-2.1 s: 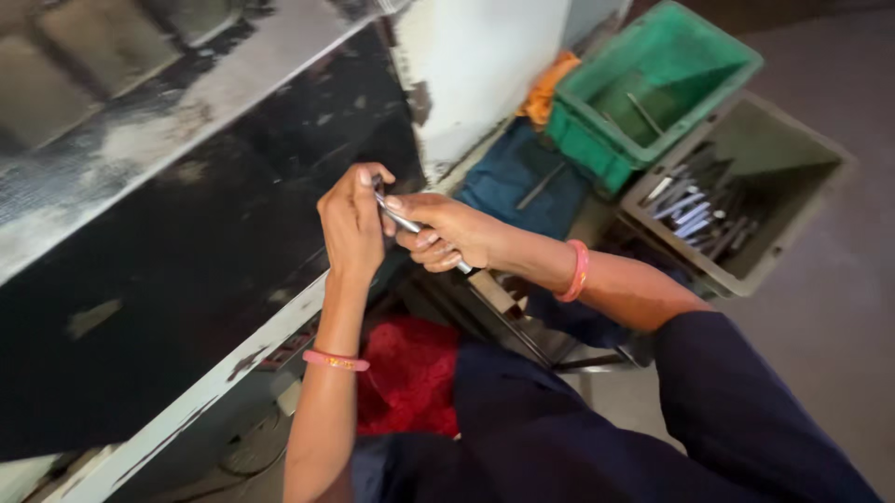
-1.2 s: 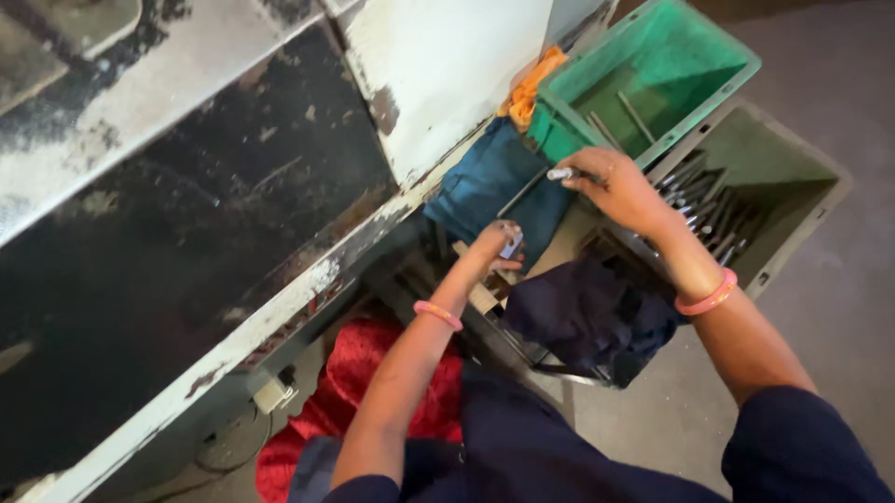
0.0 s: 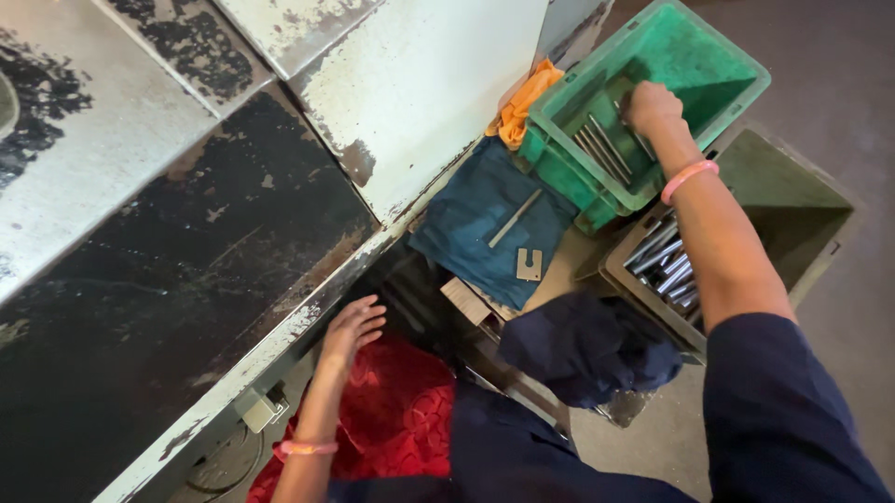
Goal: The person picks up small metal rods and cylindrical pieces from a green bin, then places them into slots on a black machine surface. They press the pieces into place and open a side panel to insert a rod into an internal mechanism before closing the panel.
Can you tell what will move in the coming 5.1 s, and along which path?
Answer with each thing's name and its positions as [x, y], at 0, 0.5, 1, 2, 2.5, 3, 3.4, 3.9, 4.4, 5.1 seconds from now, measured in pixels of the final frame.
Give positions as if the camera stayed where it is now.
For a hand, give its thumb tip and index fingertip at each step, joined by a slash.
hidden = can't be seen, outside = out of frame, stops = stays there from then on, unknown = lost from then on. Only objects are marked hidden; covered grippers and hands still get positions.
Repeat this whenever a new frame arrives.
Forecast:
shiny machined steel rod: [636, 133] [615, 131] [615, 131] hidden hidden hidden hidden hidden hidden hidden
left hand: [366, 304]/[376, 294] [217, 328]/[221, 297] outside outside outside outside outside outside outside outside
right hand: [616, 103]/[632, 101] [431, 182]/[394, 185] outside outside outside outside outside outside outside outside

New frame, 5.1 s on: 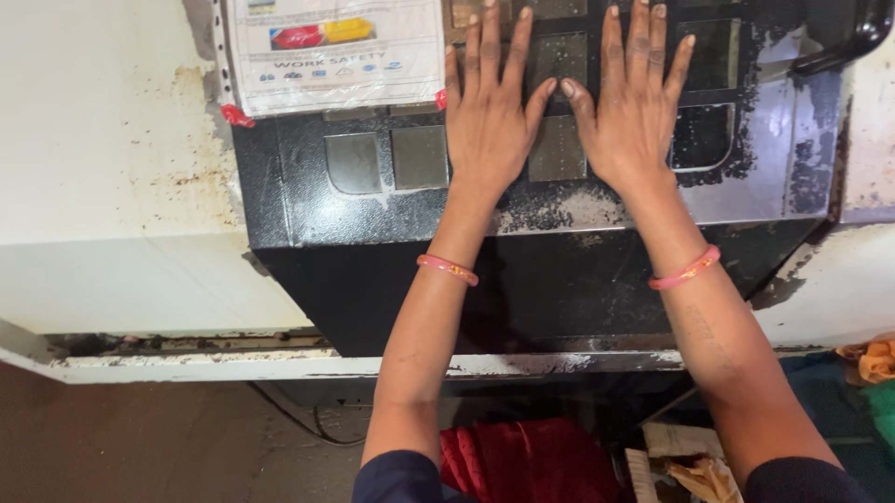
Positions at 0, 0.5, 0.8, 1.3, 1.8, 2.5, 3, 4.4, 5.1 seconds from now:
left hand: [554, 81]/[525, 13] [553, 80]/[528, 15] [555, 71]/[515, 3] [550, 82]/[525, 17] [548, 82]/[522, 19] [546, 80]/[515, 16] stops

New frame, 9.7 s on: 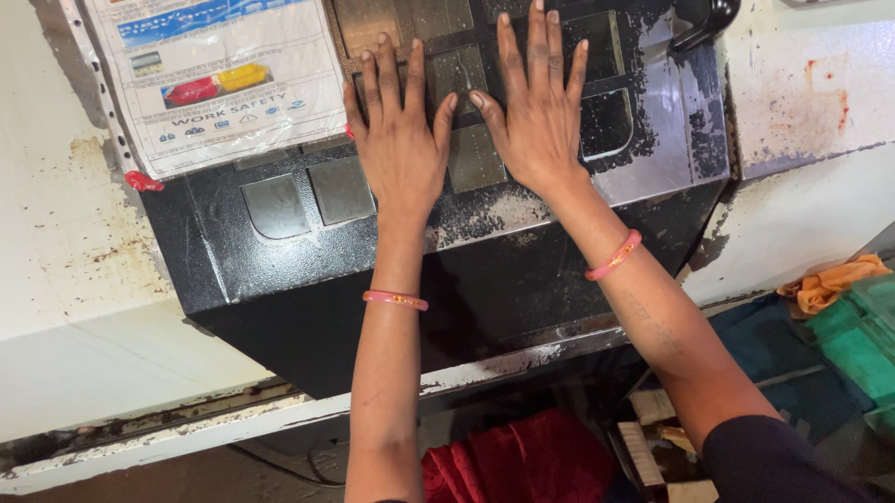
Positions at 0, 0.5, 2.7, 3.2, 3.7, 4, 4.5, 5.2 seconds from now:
right hand: [473, 92]/[509, 17] [474, 96]/[506, 25] [643, 270]/[642, 233] outside outside outside outside outside

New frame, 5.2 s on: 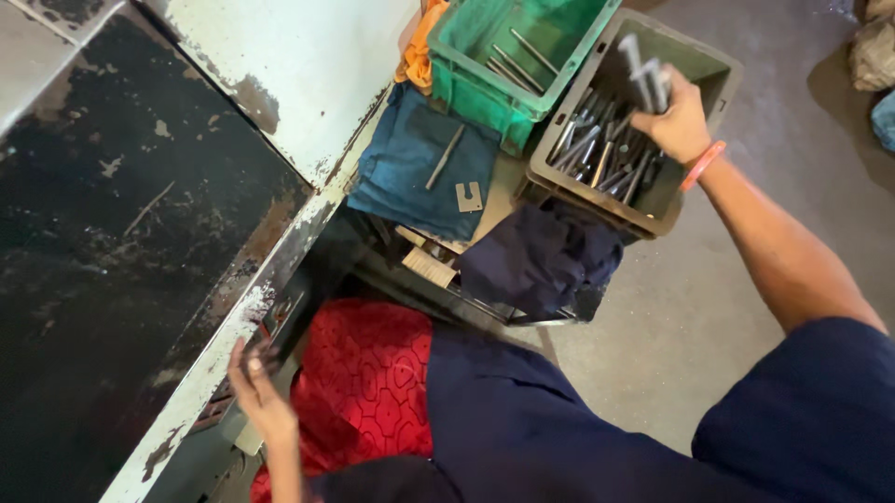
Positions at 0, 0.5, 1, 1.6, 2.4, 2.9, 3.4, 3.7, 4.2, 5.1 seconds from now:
bunch of steel rods: [647, 84] [554, 124] [347, 264] [372, 305] [380, 372] [406, 280] [467, 193] [460, 189] [415, 199] [415, 199]
left hand: [253, 359]/[243, 338] [384, 254]/[416, 230] [312, 293]/[325, 260] [328, 296]/[331, 268] [328, 285]/[340, 255] [358, 314]/[365, 292] [344, 331]/[354, 308] [321, 348]/[332, 326] [312, 364]/[322, 341] [283, 367]/[296, 343]
right hand: [636, 116]/[647, 89] [554, 105]/[563, 83] [339, 280]/[337, 181] [361, 327]/[342, 299] [357, 355]/[346, 344] [405, 258]/[391, 234] [457, 163]/[449, 150] [457, 161]/[451, 160] [466, 164]/[462, 164] [594, 100]/[585, 94]

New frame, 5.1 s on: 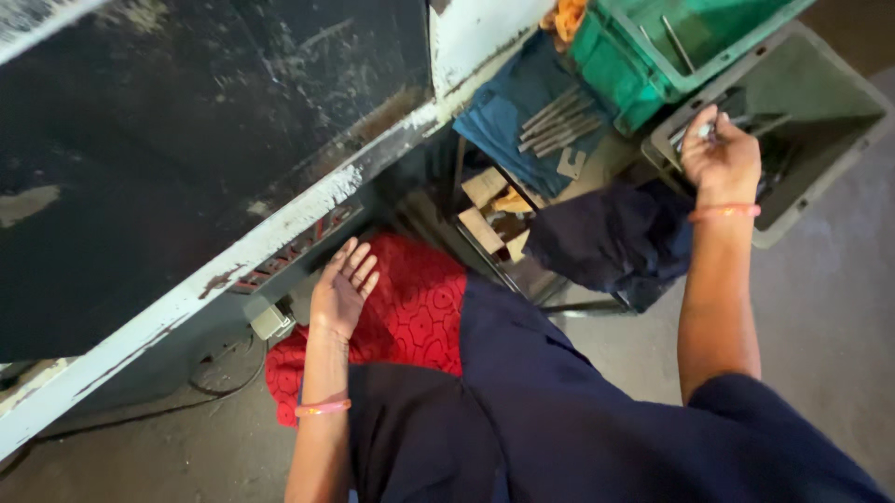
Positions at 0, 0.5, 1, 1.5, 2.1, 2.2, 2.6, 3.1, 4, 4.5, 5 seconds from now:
plain gray steel rod: [708, 131] [463, 178] [446, 153] [419, 169] outside outside outside outside outside outside outside
left hand: [339, 255]/[355, 240] [380, 199]/[417, 175] [394, 214]/[408, 180] [383, 191]/[408, 176] outside outside outside outside outside outside outside
right hand: [725, 108]/[717, 100] [490, 178]/[474, 168] [479, 118]/[456, 122] [432, 154]/[415, 167] outside outside outside outside outside outside outside

